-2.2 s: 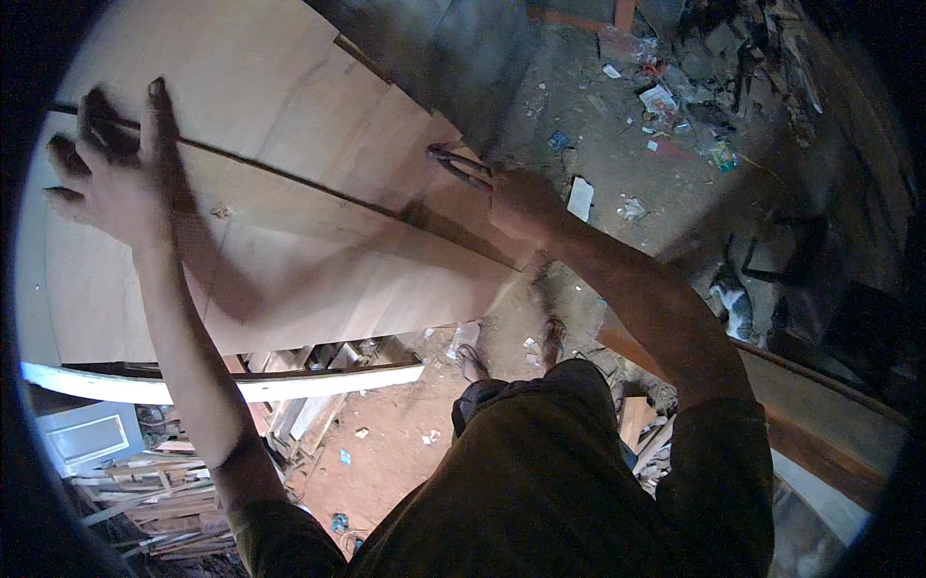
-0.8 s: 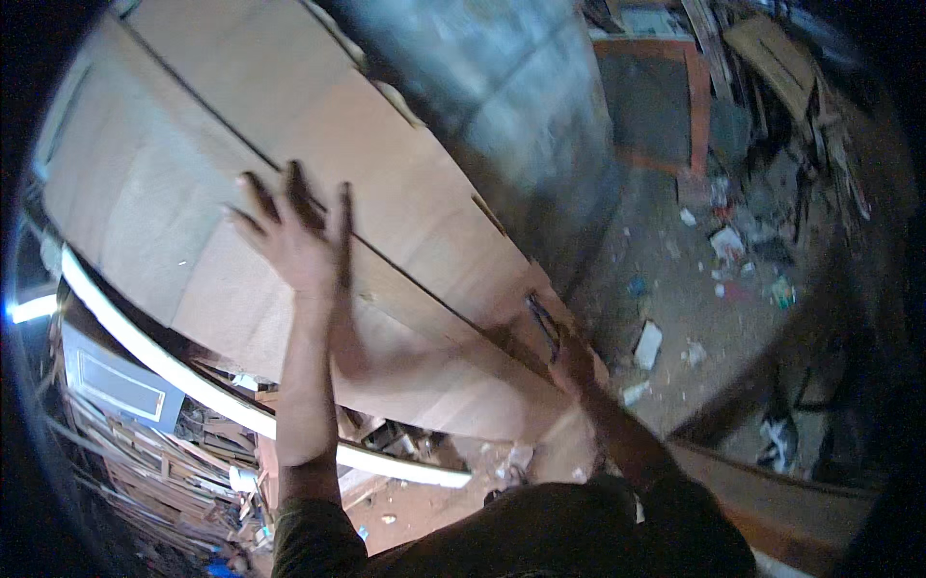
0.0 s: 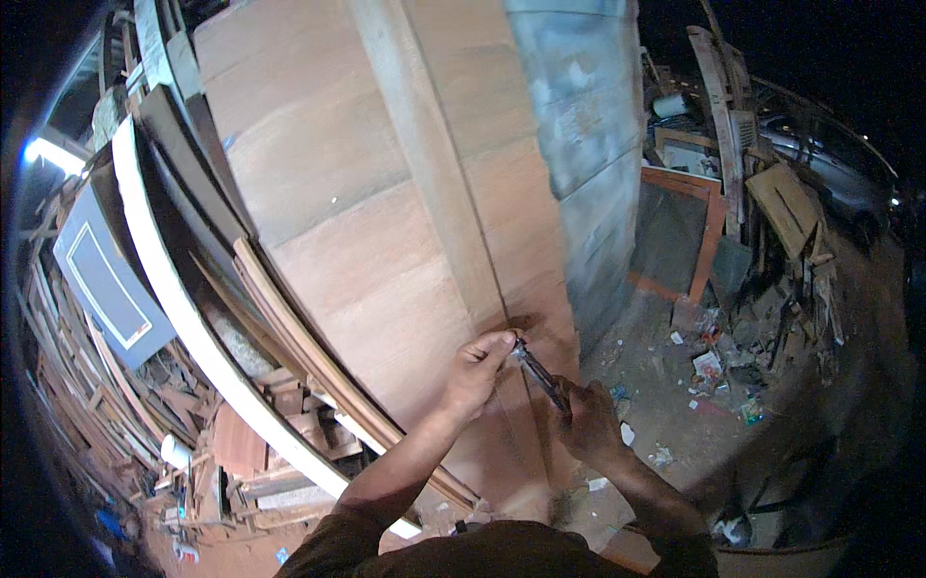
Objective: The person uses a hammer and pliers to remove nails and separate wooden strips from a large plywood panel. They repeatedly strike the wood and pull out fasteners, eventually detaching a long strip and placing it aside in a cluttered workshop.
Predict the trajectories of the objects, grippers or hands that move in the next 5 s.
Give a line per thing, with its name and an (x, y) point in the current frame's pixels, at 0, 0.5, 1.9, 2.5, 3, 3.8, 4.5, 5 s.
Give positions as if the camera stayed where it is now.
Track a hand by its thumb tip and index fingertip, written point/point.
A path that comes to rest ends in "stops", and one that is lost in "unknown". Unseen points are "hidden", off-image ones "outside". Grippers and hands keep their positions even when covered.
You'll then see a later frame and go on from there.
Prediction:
red-handled pliers: (543, 377) (456, 339) (466, 321) (585, 556) (476, 521) (213, 557) (168, 570) (135, 512)
left hand: (504, 336)/(520, 342) (249, 305)/(276, 306) (268, 273)/(277, 285) (366, 488)/(370, 487) (341, 522)/(346, 522) (212, 561)/(226, 558) (160, 566)/(165, 564) (134, 508)/(138, 511)
right hand: (559, 405)/(560, 379) (475, 372)/(481, 366) (452, 359)/(477, 376) (571, 565)/(577, 571) (474, 537)/(480, 540) (217, 567)/(224, 562) (173, 551)/(179, 555) (146, 508)/(144, 513)

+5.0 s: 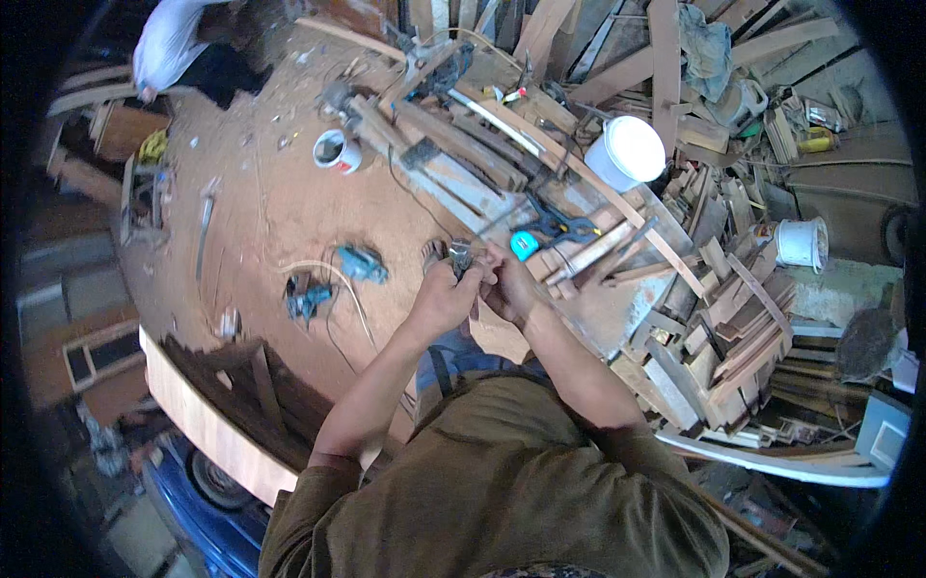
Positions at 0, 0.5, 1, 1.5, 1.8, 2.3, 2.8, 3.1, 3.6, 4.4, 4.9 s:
red-handled pliers: (460, 264) (462, 257) (464, 251) (466, 246) (550, 347) (621, 489) (675, 510) (737, 552) (789, 572) (808, 566) (809, 563)
hatchet-style hammer with wooden handle: (441, 169) (442, 166) (406, 166) (482, 240) (603, 319) (637, 493) (666, 559) outside outside (796, 562) (797, 564)
left hand: (478, 263)/(480, 273) (428, 169)/(421, 145) (405, 183)/(394, 169) (481, 257)/(469, 259) (602, 332)/(592, 326) (682, 478)/(660, 485) (699, 514)/(689, 510) (750, 557)/(747, 553) outside/(795, 573) unknown
right hand: (494, 245)/(477, 259) (524, 187)/(495, 181) (632, 274)/(625, 263) (802, 289)/(788, 272) (684, 373)/(670, 362) (627, 492)/(640, 486) (663, 564)/(663, 557) outside outside (787, 566)/(795, 573) (787, 568)/(796, 572)

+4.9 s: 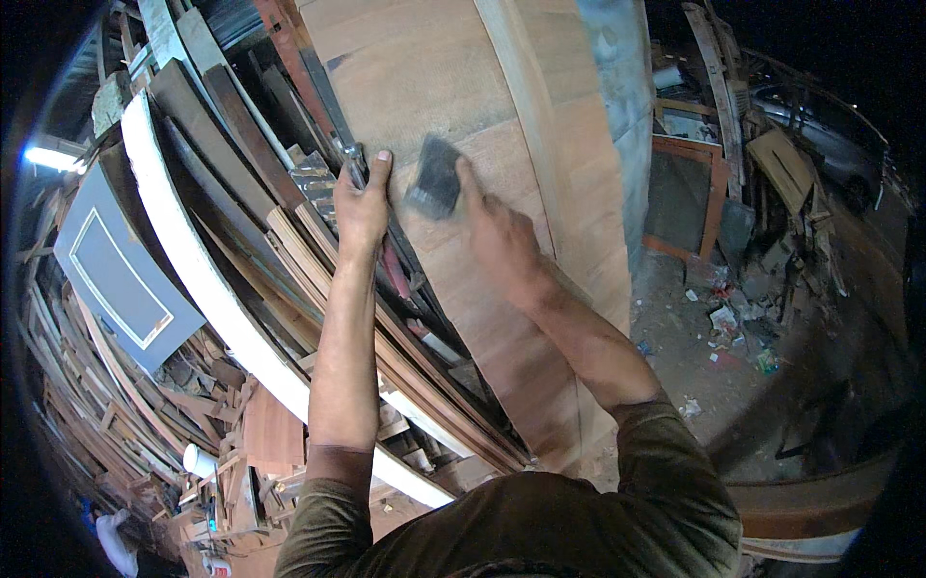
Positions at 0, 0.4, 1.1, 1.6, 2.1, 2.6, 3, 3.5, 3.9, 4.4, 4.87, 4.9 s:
red-handled pliers: (363, 182) (361, 188) (361, 201) (363, 196) (366, 194) (368, 194) (373, 184) (368, 180) (362, 185) (367, 182) (362, 197) (362, 199)
hatchet-style hammer with wooden handle: (449, 192) (442, 185) (455, 253) (461, 239) (461, 187) (467, 228) (472, 173) (456, 239) (458, 242) (459, 234) (480, 239) (485, 238)
left hand: (383, 156)/(373, 157) (384, 155)/(372, 158) (385, 161)/(379, 167) (389, 161)/(387, 161) (390, 162)/(386, 157) (390, 161)/(385, 162) (392, 160)/(389, 163) (392, 158)/(392, 161) (388, 160)/(390, 162) stops
right hand: (480, 218)/(468, 165) (464, 204)/(463, 160) (481, 185)/(463, 210) (483, 176)/(472, 195) (465, 219)/(481, 187) (479, 225)/(484, 197) (474, 200)/(489, 179) (504, 174)/(479, 198) (498, 169)/(472, 194) (502, 163)/(483, 187) stops

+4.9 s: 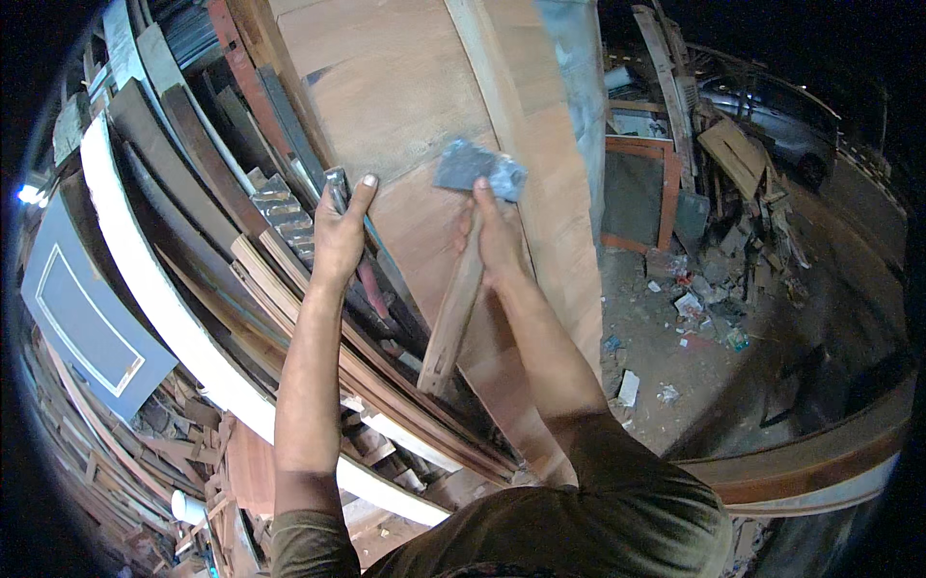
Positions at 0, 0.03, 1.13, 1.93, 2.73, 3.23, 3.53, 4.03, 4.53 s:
red-handled pliers: (346, 217) (345, 219) (377, 531) (308, 573) (460, 298) (507, 139) (492, 141) (504, 145) (502, 137)
hatchet-style hammer with wooden handle: (467, 253) (472, 251) (379, 463) hidden hidden hidden hidden hidden hidden
left hand: (373, 174)/(365, 175) (373, 175)/(365, 175) (353, 496)/(365, 506) (282, 551)/(292, 556) (360, 283)/(365, 253) (416, 171)/(425, 166) stops
right hand: (483, 175)/(468, 202) (486, 173)/(471, 200) (349, 476)/(350, 464) (298, 508)/(307, 506) (482, 353)/(480, 314) (561, 160)/(514, 109) (533, 145)/(500, 99) (544, 154)/(552, 130) (521, 152)/(541, 141)

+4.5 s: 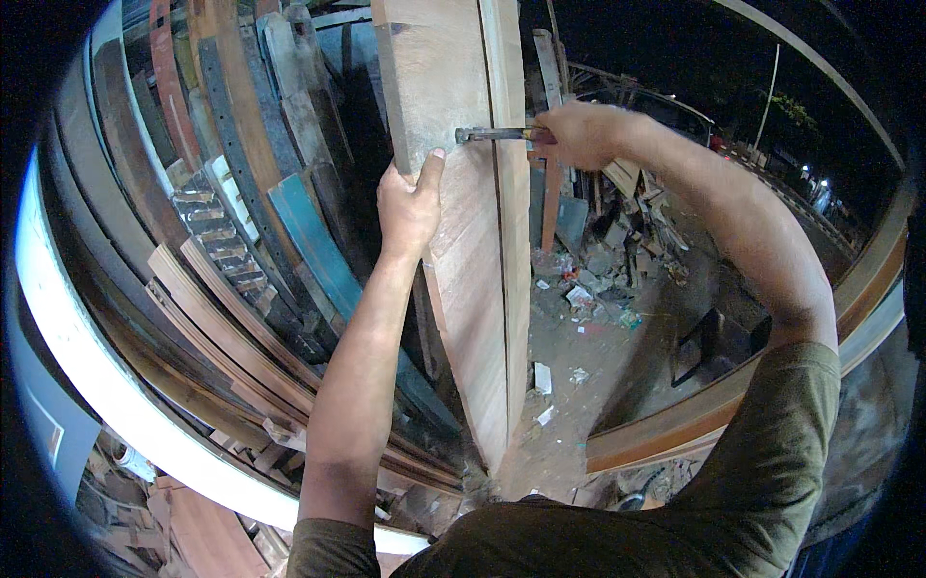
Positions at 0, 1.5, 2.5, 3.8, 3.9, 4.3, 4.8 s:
red-handled pliers: (518, 134) (500, 143) (491, 204) (484, 306) (488, 352) (482, 420) (500, 378)
left hand: (439, 153)/(430, 151) (436, 152)/(423, 149) (430, 154)/(418, 149) (422, 231)/(394, 230) (462, 304)/(454, 302) (466, 379)/(468, 384) (474, 353)/(468, 356)
right hand: (540, 148)/(549, 142) (528, 158)/(531, 155) (505, 220)/(507, 218) (490, 319)/(482, 315) (499, 360)/(492, 348) (498, 430)/(488, 418) (499, 373)/(493, 386)

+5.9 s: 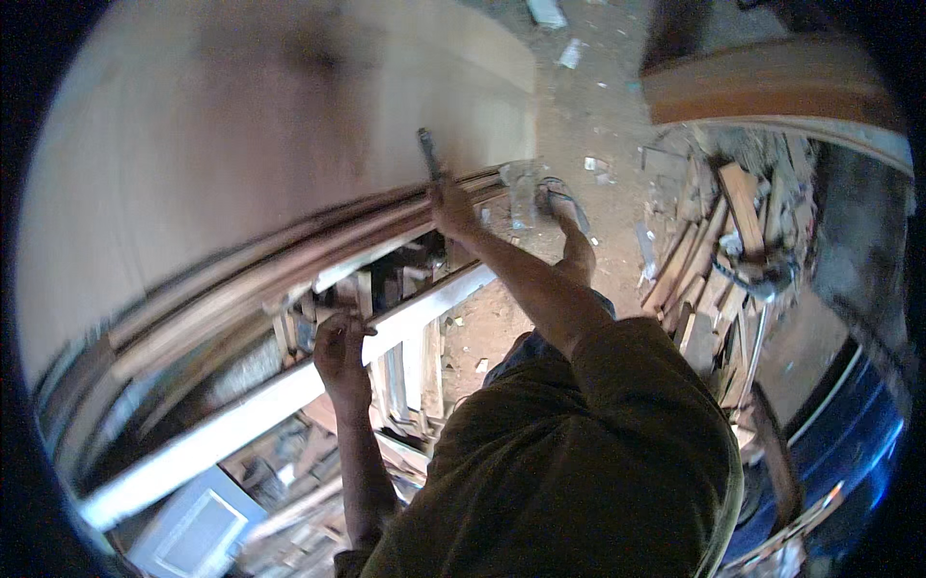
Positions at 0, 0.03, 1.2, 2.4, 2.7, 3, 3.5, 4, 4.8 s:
red-handled pliers: (434, 166) (434, 175) (493, 326) (616, 285) (592, 212) (552, 126) hidden hidden hidden
left hand: (357, 325)/(352, 317) (354, 334)/(351, 327) (317, 431)/(322, 425) (225, 304)/(224, 276) (86, 113)/(70, 141) unknown
right hand: (432, 186)/(439, 179) (434, 192)/(440, 187) (487, 325)/(492, 328) (610, 281)/(605, 296) (584, 211)/(581, 225) (547, 137)/(547, 132) unknown

